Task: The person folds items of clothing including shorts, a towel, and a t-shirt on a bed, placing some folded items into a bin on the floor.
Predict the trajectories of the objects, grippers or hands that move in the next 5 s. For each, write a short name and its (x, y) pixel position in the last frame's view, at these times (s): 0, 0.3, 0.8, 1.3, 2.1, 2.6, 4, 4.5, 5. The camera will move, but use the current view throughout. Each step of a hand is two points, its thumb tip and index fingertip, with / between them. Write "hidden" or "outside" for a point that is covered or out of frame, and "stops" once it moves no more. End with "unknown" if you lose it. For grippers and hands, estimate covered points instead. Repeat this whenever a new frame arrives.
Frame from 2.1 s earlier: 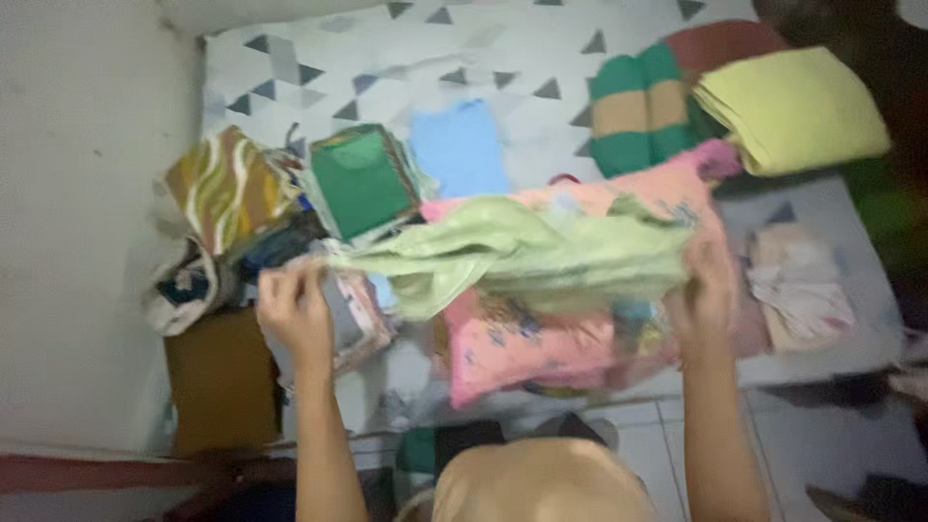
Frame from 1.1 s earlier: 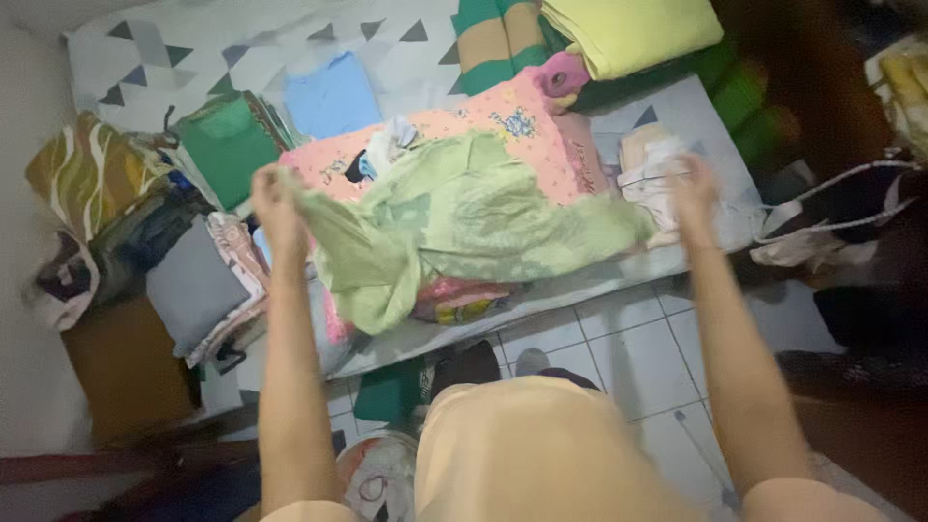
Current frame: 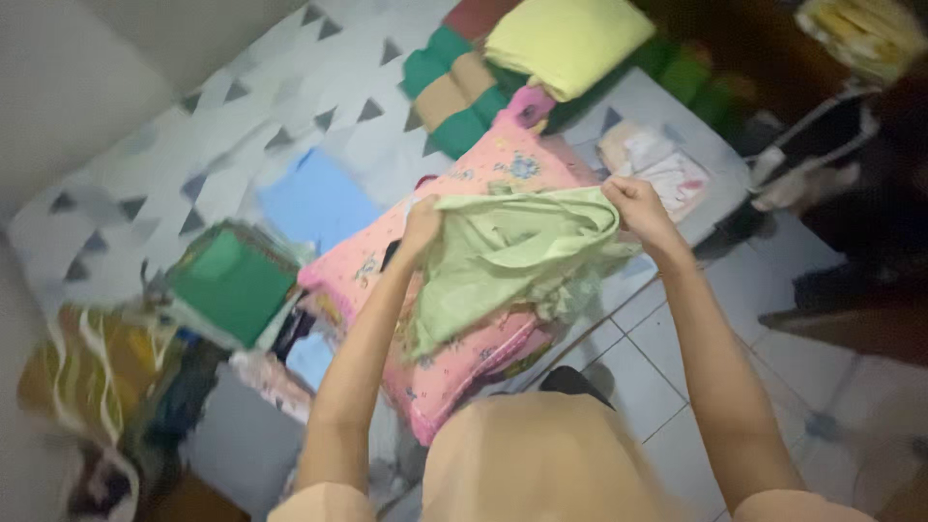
light green patterned cloth: (515, 254) (514, 249) (484, 240) (516, 177) (474, 211) (480, 199) (489, 205) (478, 217) (492, 204)
left hand: (447, 214)/(453, 205) (506, 189)/(521, 187) (359, 201)/(344, 185) (332, 229)/(337, 220) (345, 159)/(349, 163) (487, 240)/(480, 224) (382, 192)/(358, 180) (359, 199)/(363, 186) (450, 223)/(440, 203)
right hand: (600, 184)/(601, 204) (528, 254)/(510, 237) (543, 244)/(538, 219) (599, 125)/(598, 123) (586, 224)/(578, 221) (512, 182)/(494, 173) (571, 273)/(576, 263) (567, 253)/(555, 244) (512, 225)/(500, 207)

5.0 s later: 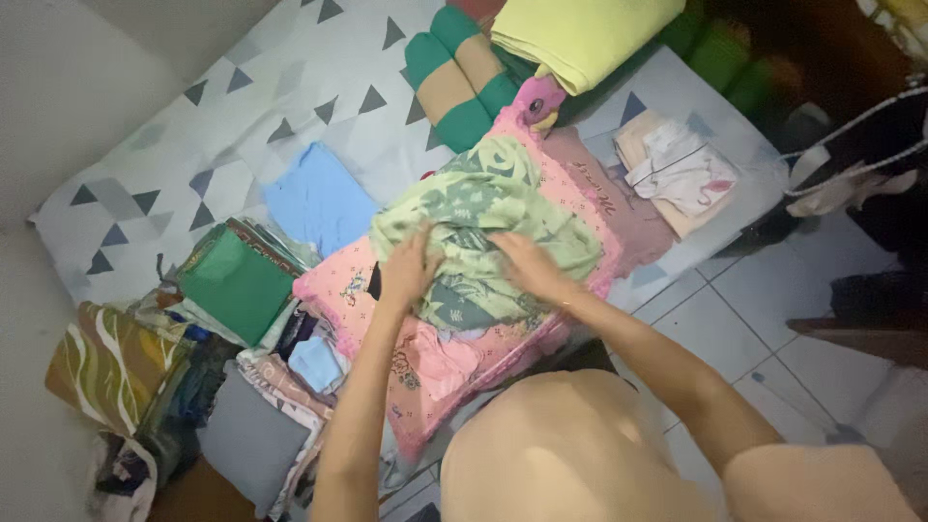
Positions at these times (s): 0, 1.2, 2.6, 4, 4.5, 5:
light green patterned cloth: (481, 235) (484, 236) (513, 216) (507, 204) (554, 184) (526, 178)
left hand: (437, 253)/(428, 232) (402, 255)/(395, 241) (435, 202)/(437, 188) (357, 101)/(364, 92) (405, 74)/(402, 90) (490, 138)/(488, 139)
right hand: (502, 258)/(489, 238) (552, 144)/(550, 151) (708, 64)/(701, 81) (647, 198)/(620, 161) (820, 150)/(800, 119) (642, 188)/(607, 186)

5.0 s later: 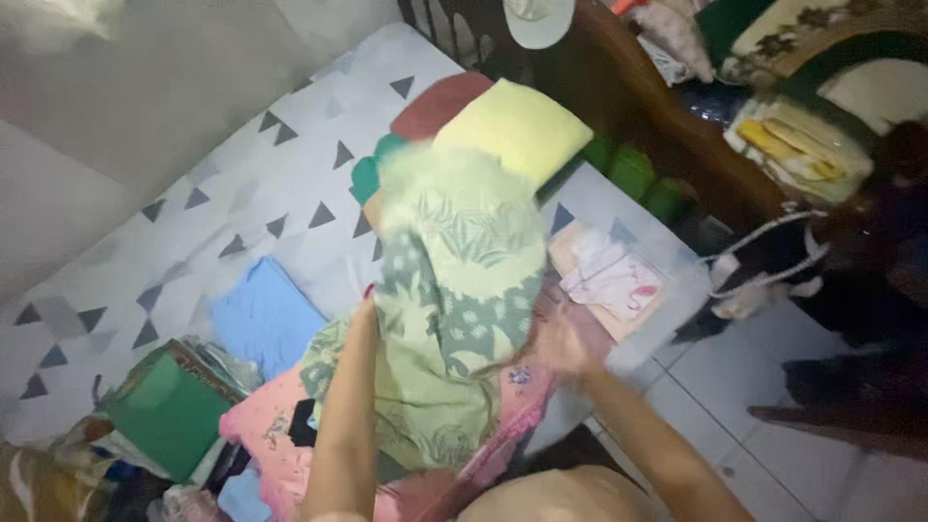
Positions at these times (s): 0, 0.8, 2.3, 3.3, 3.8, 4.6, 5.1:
light green patterned cloth: (450, 297) (468, 294) outside (899, 469) (846, 342) (806, 316) (733, 346)
left hand: (416, 259)/(416, 258) (372, 267)/(365, 249) (855, 438)/(874, 431) (838, 244)/(845, 240) (768, 140)/(779, 137) (632, 234)/(628, 182) (516, 314)/(512, 301)
right hand: (557, 306)/(524, 306) (723, 198)/(679, 188) outside outside outside outside outside/(902, 252)

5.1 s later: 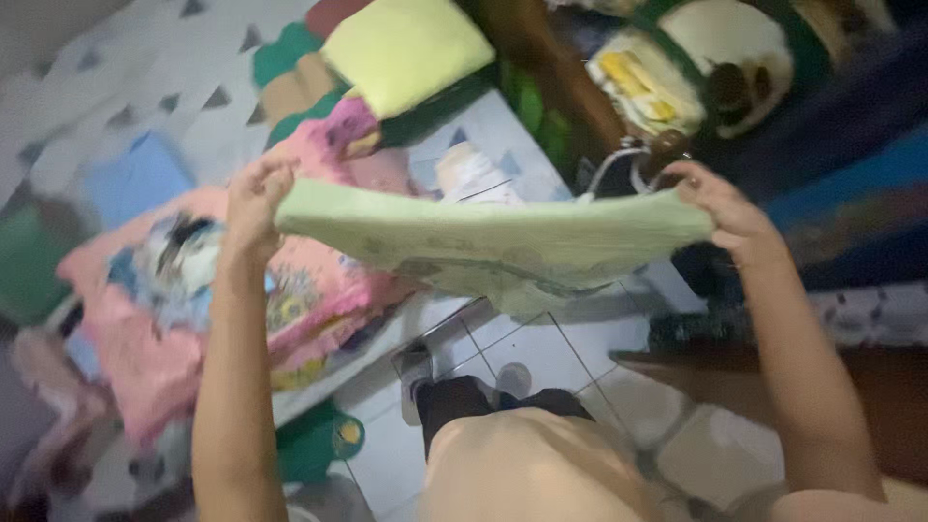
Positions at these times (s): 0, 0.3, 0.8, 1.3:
light green patterned cloth: (493, 244) (464, 244) (490, 283) (514, 244)
left hand: (289, 175)/(293, 165) (307, 247)/(262, 194) (311, 251)/(294, 217) (349, 189)/(350, 173)
right hand: (676, 196)/(663, 189) (657, 155)/(657, 130) (606, 202)/(600, 164) (710, 155)/(708, 131)

